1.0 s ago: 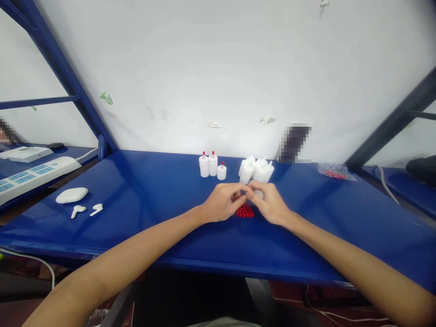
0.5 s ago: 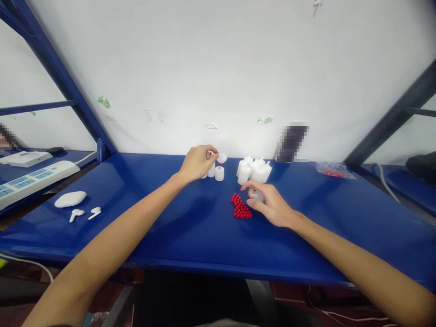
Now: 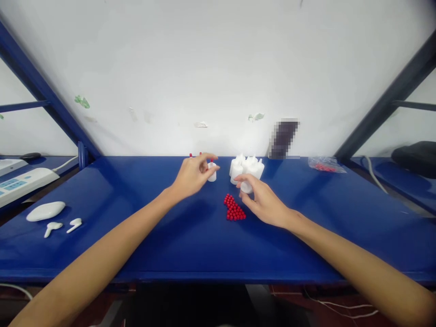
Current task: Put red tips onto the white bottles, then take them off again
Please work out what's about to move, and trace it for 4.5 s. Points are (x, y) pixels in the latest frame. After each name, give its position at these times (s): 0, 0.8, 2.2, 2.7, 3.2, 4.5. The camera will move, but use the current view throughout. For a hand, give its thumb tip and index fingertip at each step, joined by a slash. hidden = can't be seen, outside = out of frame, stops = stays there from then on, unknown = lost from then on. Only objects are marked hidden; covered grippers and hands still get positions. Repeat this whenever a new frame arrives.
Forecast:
white nozzle cap: (246, 187) (240, 193) (219, 149) (210, 161) stops
stack of white nozzle caps: hidden hidden hidden hidden (247, 162) (245, 186)
left hand: (219, 169)/(218, 162) (239, 201)/(237, 199) (190, 165)/(195, 161) (212, 185)/(216, 178) (214, 185)/(217, 183) (225, 203)/(230, 196)
right hand: (244, 193)/(235, 183) (236, 201)/(228, 189) (214, 151)/(214, 146) (208, 156)/(208, 160) (240, 155)/(240, 154) (240, 181)/(238, 179)

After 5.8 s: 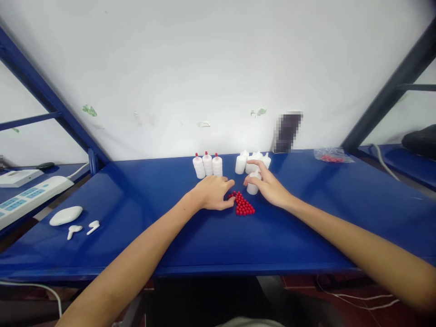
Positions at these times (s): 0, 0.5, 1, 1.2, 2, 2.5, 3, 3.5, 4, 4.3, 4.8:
stack of white nozzle caps: (253, 183) (257, 182) (256, 183) (255, 182) (253, 184) (254, 197) (254, 204) (253, 207) (255, 207) (252, 198) (262, 187)
white nozzle cap: hidden hidden hidden hidden hidden hidden hidden hidden hidden (243, 199) (200, 185)
left hand: (233, 200)/(227, 193) (232, 196)/(228, 192) (234, 193)/(226, 192) (237, 191)/(227, 192) (233, 188)/(223, 195) (241, 198)/(232, 199) (249, 211)/(236, 207) (250, 212)/(239, 207) (251, 213)/(238, 209) (240, 202)/(227, 207) (205, 180)/(190, 188)
right hand: (248, 178)/(246, 164) (251, 176)/(250, 161) (249, 178)/(247, 170) (250, 175)/(247, 169) (241, 185)/(242, 189) (243, 197)/(241, 200) (246, 212)/(252, 213) (241, 208)/(251, 213) (244, 209)/(252, 217) (242, 196)/(242, 198) (251, 187)/(254, 192)

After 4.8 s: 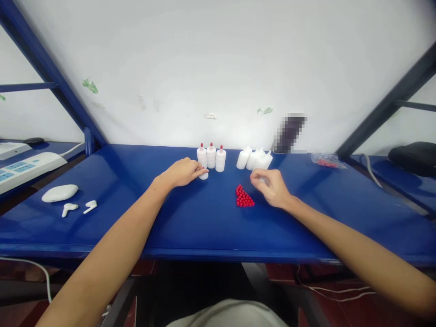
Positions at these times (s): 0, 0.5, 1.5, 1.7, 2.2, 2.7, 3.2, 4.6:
stack of white nozzle caps: (264, 181) (256, 193) (254, 189) (253, 188) (263, 181) (257, 179) (260, 183) (251, 192)
white nozzle cap: hidden hidden hidden (250, 188) (204, 166) (206, 170) stops
left hand: (208, 171)/(192, 177) (252, 197)/(235, 197) (256, 205)/(242, 203) (248, 192)/(234, 197) (206, 164)/(191, 168) (215, 160)/(200, 170) (233, 183)/(216, 189) (256, 199)/(234, 197)
right hand: (253, 180)/(255, 186) (248, 202)/(242, 183) (250, 204)/(241, 192) (247, 195)/(240, 179) (252, 180)/(246, 169) (252, 184)/(245, 174) (254, 189)/(256, 180) (243, 198)/(245, 195)

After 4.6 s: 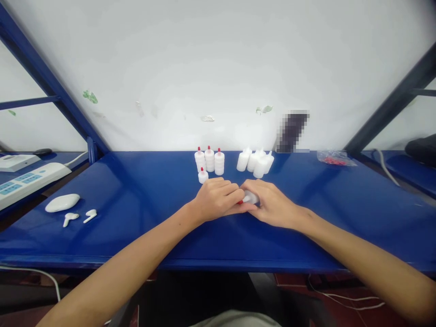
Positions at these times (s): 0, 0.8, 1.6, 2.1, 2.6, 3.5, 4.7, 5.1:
stack of white nozzle caps: (251, 197) (258, 207) (267, 182) (258, 178) (253, 185) hidden hidden hidden
left hand: (255, 205)/(232, 203) (258, 213)/(240, 211) (207, 161)/(192, 170) (207, 160)/(193, 170) (251, 191)/(239, 190) (247, 196)/(256, 195) (203, 158)/(202, 159) (218, 171)/(225, 168)
right hand: (243, 203)/(245, 201) (244, 214)/(250, 210) (264, 177)/(255, 179) (254, 175)/(248, 178) (253, 177)/(247, 189) (245, 191)/(249, 202) (255, 178)/(258, 190) (248, 180)/(250, 189)

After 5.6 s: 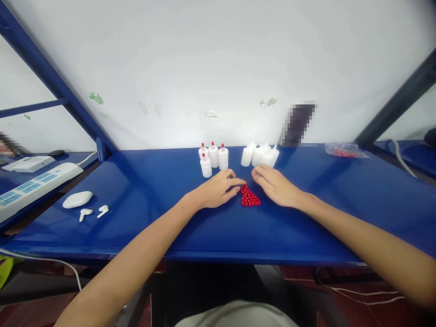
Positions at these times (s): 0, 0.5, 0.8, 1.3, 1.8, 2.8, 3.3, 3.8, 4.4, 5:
stack of white nozzle caps: hidden hidden hidden (265, 160) (265, 160) (264, 162) (261, 170) (260, 173) (260, 176) (261, 177)
left hand: (239, 188)/(248, 183) (238, 186)/(249, 182) (239, 185)/(245, 183) (246, 183)/(248, 181) (248, 191)/(252, 188) (205, 152)/(203, 154) (213, 160)/(214, 158) (240, 193)/(249, 183) (240, 193)/(248, 188) (235, 196)/(239, 188)
right hand: (254, 174)/(255, 182) (253, 175)/(254, 181) (253, 175)/(253, 180) (253, 180)/(249, 186) (249, 190)/(246, 189) (264, 164)/(266, 155) (263, 164)/(263, 163) (259, 169)/(253, 167) (257, 170)/(251, 172) (256, 173)/(250, 173)

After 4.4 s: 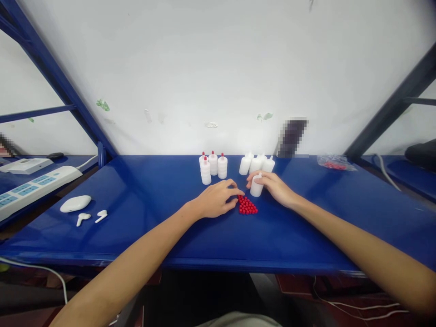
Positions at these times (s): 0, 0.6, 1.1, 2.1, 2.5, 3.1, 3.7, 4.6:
stack of white nozzle caps: (257, 184) (258, 186) (258, 188) (250, 197) (250, 196) (251, 197) (257, 187) (256, 187)
left hand: (238, 201)/(245, 196) (233, 203)/(237, 196) (238, 196)/(232, 199) (226, 183)/(227, 185) (223, 181)/(224, 183) (226, 185)/(227, 187) (232, 202)/(245, 197) (236, 207)/(244, 196)
right hand: (254, 179)/(248, 181) (253, 181)/(248, 182) (253, 193)/(246, 190) (249, 200)/(239, 200) (248, 200)/(238, 199) (247, 200)/(239, 200) (254, 190)/(247, 190) (254, 189)/(248, 190)

